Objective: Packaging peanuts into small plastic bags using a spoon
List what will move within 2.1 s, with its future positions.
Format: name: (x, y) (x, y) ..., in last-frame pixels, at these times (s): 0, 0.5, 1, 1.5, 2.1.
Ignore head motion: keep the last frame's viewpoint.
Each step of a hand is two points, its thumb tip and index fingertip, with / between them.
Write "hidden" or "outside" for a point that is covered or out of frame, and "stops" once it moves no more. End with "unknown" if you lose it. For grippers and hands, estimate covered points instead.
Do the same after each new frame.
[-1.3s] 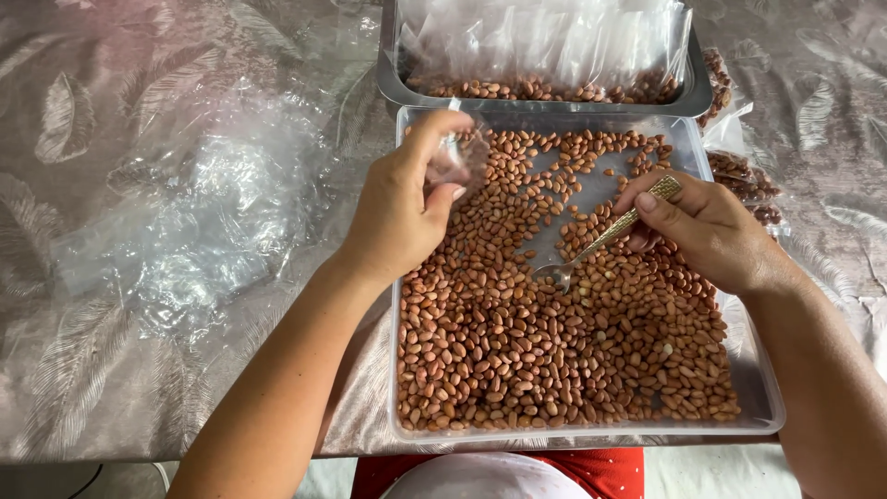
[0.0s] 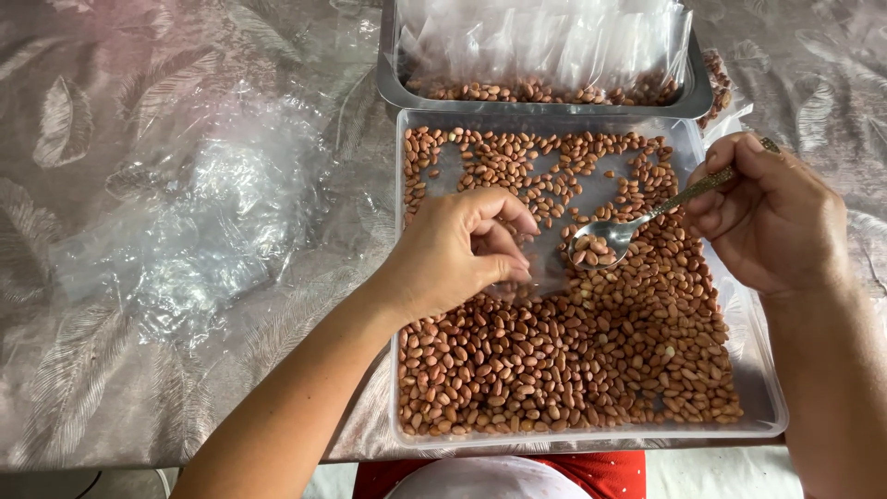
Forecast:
metal spoon with gold handle: (665, 207) (661, 217) (656, 214) (644, 214) (615, 213)
small clear plastic bag: (524, 266) (538, 266) (541, 269) (521, 274) (499, 255)
spoonful of peanuts: (592, 249) (572, 263) (553, 250) (534, 263) (492, 263)
left hand: (530, 268)/(532, 234) (531, 279)/(531, 245) (528, 291)/(550, 217) (523, 243)/(531, 244) (498, 227)/(515, 220)
right hand: (756, 139)/(720, 160) (752, 154)/(716, 177) (758, 167)/(713, 183) (743, 210)/(711, 202) (673, 180)/(645, 192)

